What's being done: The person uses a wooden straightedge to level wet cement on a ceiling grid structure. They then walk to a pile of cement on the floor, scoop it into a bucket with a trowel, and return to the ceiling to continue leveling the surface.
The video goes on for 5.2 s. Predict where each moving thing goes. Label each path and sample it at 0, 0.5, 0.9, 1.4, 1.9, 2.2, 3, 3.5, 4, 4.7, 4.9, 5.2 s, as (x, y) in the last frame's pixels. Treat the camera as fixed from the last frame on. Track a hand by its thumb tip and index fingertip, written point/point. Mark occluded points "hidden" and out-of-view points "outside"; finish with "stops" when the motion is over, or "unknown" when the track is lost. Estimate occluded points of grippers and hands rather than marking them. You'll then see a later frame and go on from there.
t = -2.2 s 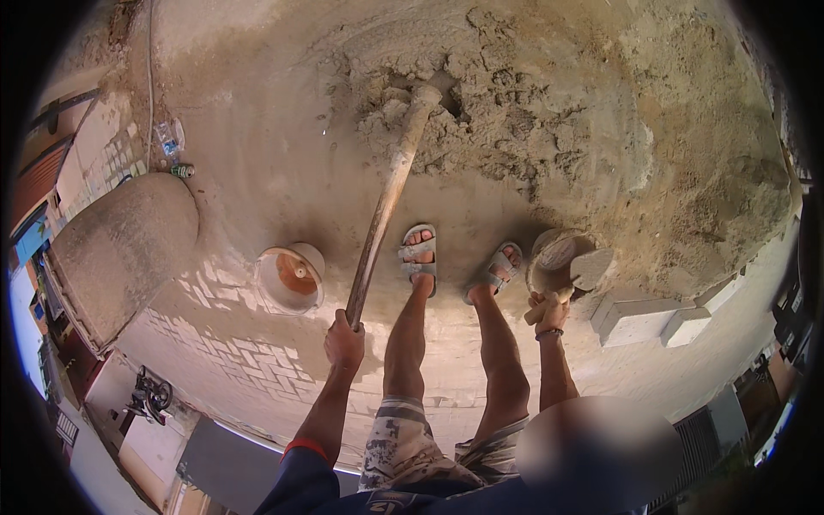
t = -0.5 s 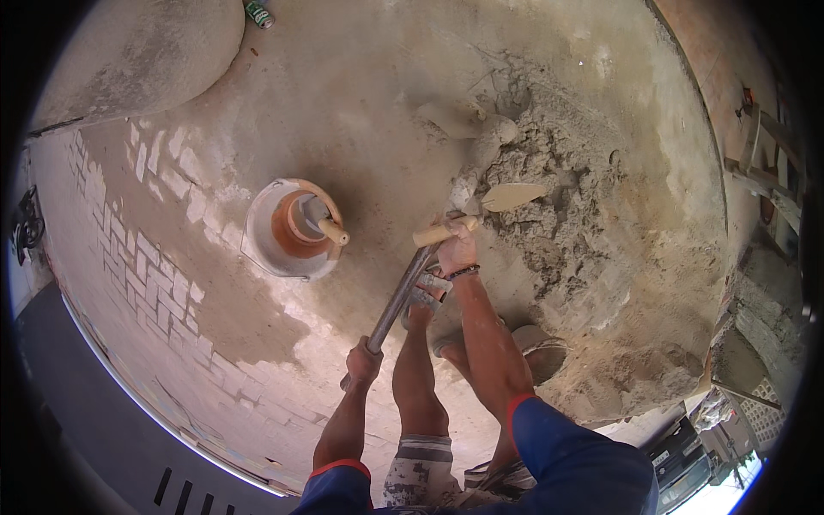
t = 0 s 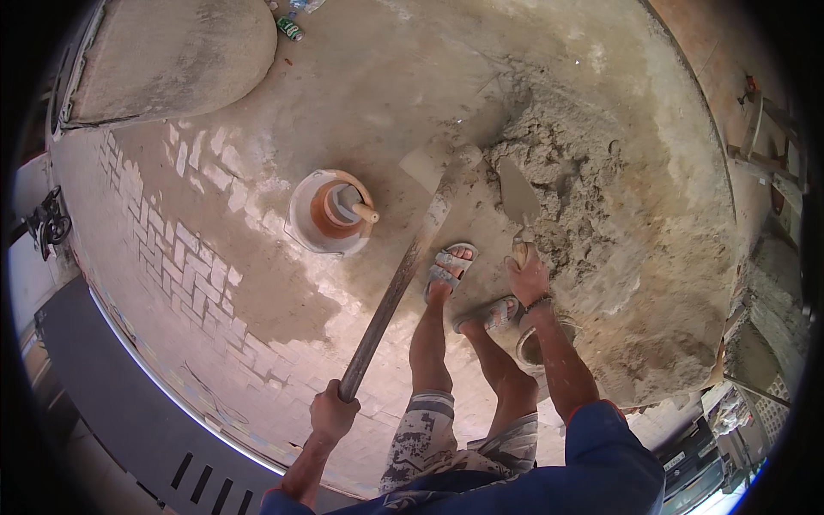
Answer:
hoe with long wooden handle: (420, 245) (410, 275) (414, 291) (414, 272) (411, 288) (413, 288) (433, 287) (458, 279) (488, 292) (494, 265) (441, 288) (377, 287)
metal trowel with wooden handle: (521, 212) (445, 225) (472, 231) (482, 214) (457, 262) (494, 238) (499, 218) (490, 212) (489, 220) (502, 216) (529, 218) (510, 231)
left hand: (354, 400)/(342, 393) (359, 392)/(347, 382) (354, 391)/(348, 381) (327, 369)/(324, 356) (321, 335)/(327, 336) (323, 336)/(327, 337) (357, 299)/(363, 308) (404, 265)/(421, 263) (491, 254)/(503, 268) (513, 247)/(510, 237) (405, 290)/(396, 290) (311, 328)/(313, 327)
right hand: (508, 262)/(520, 245) (480, 247)/(476, 238) (505, 252)/(505, 246) (501, 244)/(503, 236) (495, 287)/(495, 278) (512, 270)/(512, 262) (516, 251)/(520, 244) (505, 228)/(507, 225) (506, 235)/(507, 229) (515, 240)/(519, 227) (520, 252)/(532, 239) (507, 268)/(511, 256)

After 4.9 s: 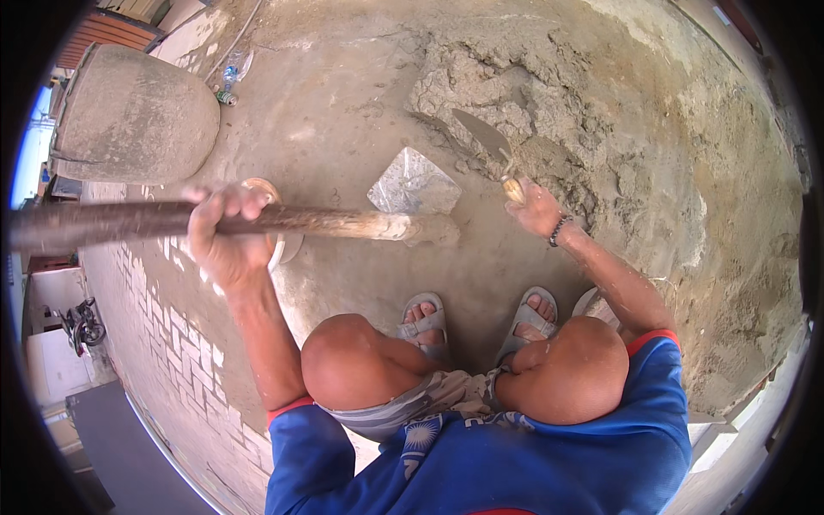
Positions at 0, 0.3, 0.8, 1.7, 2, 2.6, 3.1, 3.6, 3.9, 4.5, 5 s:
hoe with long wooden handle: (309, 221) (315, 313) (354, 346) (322, 323) (317, 253) (381, 182) (334, 133) (248, 66) (242, 97) (231, 82) (231, 82)
metal trowel with wooden handle: (496, 149) (481, 180) (418, 236) (444, 180) (440, 243) (464, 208) (482, 178) (677, 241) (692, 348) (686, 246) (534, 128)
cement-coated gray bucket with wire handle: (596, 308) (596, 308) (596, 308) (596, 308) (596, 308) (596, 308) (596, 308) (596, 308) (596, 308) (607, 276) (425, 220)
left hand: (212, 200)/(198, 201) (214, 360)/(220, 362) (301, 387)/(308, 387) (225, 366)/(237, 366) (230, 233)/(240, 237) (400, 125)/(386, 131) (294, 54)/(286, 64) (213, 28)/(210, 34) (205, 70)/(202, 85) (458, 167)/(448, 142) (365, 232)/(366, 195)
right hand: (511, 204)/(520, 181) (500, 235)/(505, 220) (458, 292)/(457, 266) (467, 241)/(473, 217) (466, 286)/(472, 264) (483, 252)/(490, 231) (492, 236)/(504, 218) (660, 299)/(668, 294) (663, 373)/(665, 372) (662, 301)/(673, 285) (545, 186)/(564, 162)

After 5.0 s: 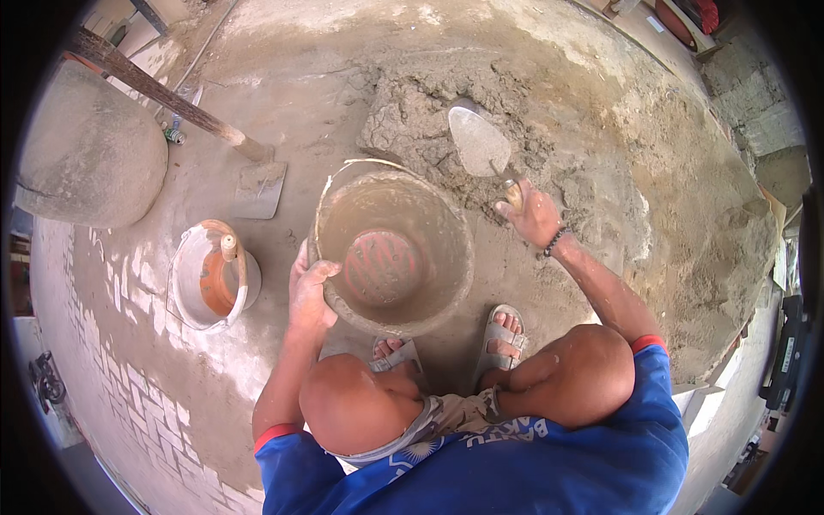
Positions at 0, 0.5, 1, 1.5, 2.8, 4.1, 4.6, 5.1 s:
metal trowel with wooden handle: (487, 154) (475, 157) (453, 206) (520, 155) (523, 165) (501, 158) (473, 206) (422, 244)
left hand: (337, 268)/(333, 231) (358, 198)/(341, 195) (363, 184)/(347, 183) (381, 200)/(365, 192) (372, 185)/(360, 183) (367, 178)/(353, 182) (373, 181)/(360, 183) (372, 180)/(363, 181)
right hand: (501, 208)/(516, 184) (486, 194)/(486, 178) (459, 227)/(456, 208) (535, 206)/(540, 191) (539, 218)/(545, 199) (511, 208)/(516, 191) (481, 225)/(484, 211) (459, 268)/(455, 254)

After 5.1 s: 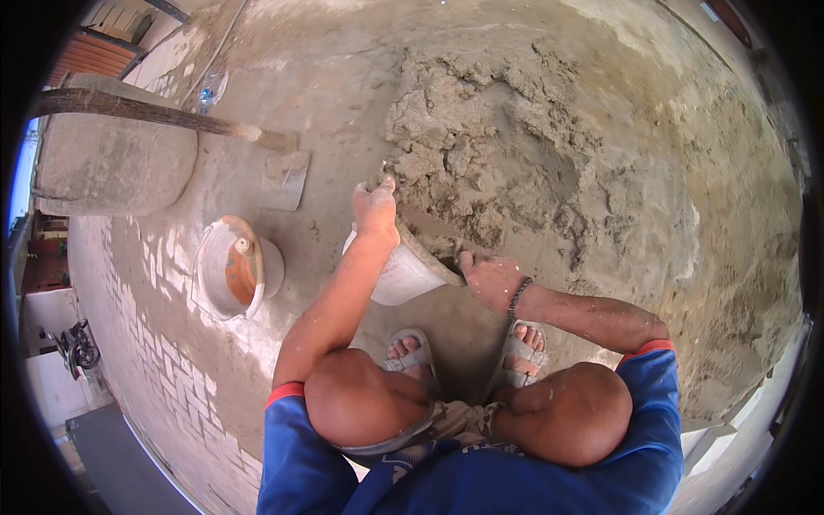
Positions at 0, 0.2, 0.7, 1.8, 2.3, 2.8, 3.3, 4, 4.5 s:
metal trowel with wooden handle: (444, 248) (454, 213) (490, 174) (500, 214) (503, 224) (485, 203) (373, 270) (412, 212) (350, 213)
cement-coated gray bucket with wire handle: (415, 261) (415, 256) (411, 251) (351, 288) (347, 288) (343, 292) (338, 295) (336, 292) (321, 308)
left hand: (391, 179)/(382, 178) (393, 179)/(385, 178) (385, 176)/(376, 174) (299, 301)/(295, 287) (292, 304)/(277, 296) (293, 302)/(268, 291) (281, 310)/(265, 299) (288, 248)/(285, 241) (320, 344)/(318, 329)
right hand: (482, 277)/(479, 262) (508, 246)/(501, 228) (500, 196)/(498, 180) (530, 263)/(533, 242) (506, 243)/(515, 234) (489, 215)/(501, 203) (417, 281)/(406, 256) (443, 232)/(435, 209) (431, 243)/(418, 225)

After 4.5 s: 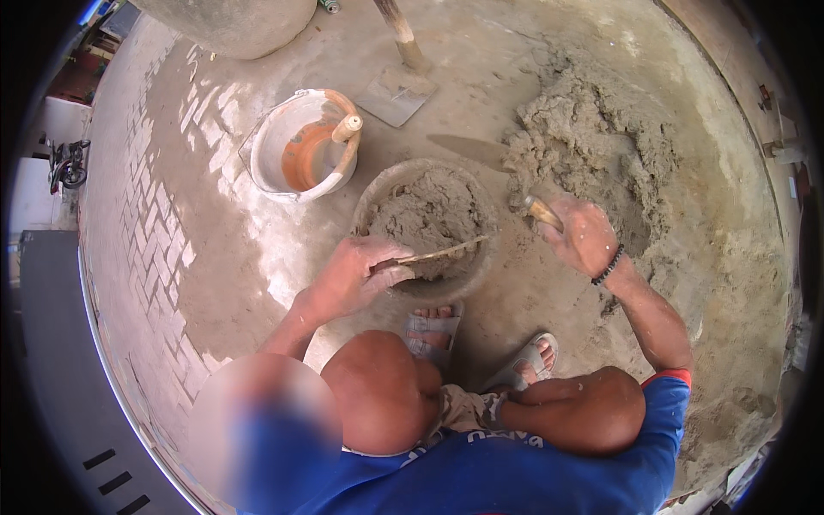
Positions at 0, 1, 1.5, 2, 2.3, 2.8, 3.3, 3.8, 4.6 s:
metal trowel with wooden handle: (489, 160) (474, 172) (435, 161) (429, 204) (560, 82) (645, 281) outside outside outside
cement-coated gray bucket with wire handle: (426, 229) (423, 232) (426, 232) (422, 232) (424, 230) (429, 223) (309, 244) (276, 471) outside
left hand: (403, 265)/(407, 250) (368, 236)/(343, 202) (381, 242)/(358, 208) (365, 259)/(343, 231) (387, 259)/(388, 240) (414, 247)/(396, 254) (287, 203)/(275, 222) (276, 470)/(253, 443) outside
right hand: (548, 229)/(543, 207) (531, 215)/(524, 193) (492, 194)/(479, 173) (494, 214)/(474, 193) (545, 182)/(541, 151) (633, 345)/(645, 325) outside outside outside

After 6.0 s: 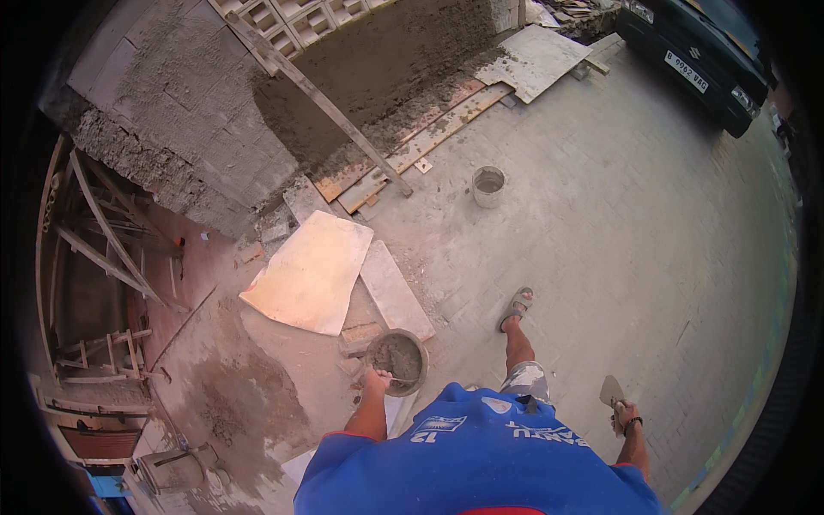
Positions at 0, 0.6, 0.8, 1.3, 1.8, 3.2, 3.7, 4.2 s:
metal trowel with wooden handle: (614, 398) (625, 231) (648, 261) (651, 232) (618, 228) (444, 466) (300, 511) (304, 487)
cement-coated gray bucket with wire handle: (394, 362) (445, 241) (452, 224) (462, 218) stops
left hand: (366, 364)/(372, 367) (428, 247)/(432, 250) (447, 229)/(451, 232) (462, 223)/(460, 231) (455, 282)/(451, 287) outside outside outside
right hand: (620, 405)/(614, 405) (639, 242)/(641, 235) (656, 266)/(658, 272) (657, 238)/(661, 244) (633, 247)/(637, 247) (457, 473)/(460, 467) outside/(320, 514) (309, 498)/(314, 494)

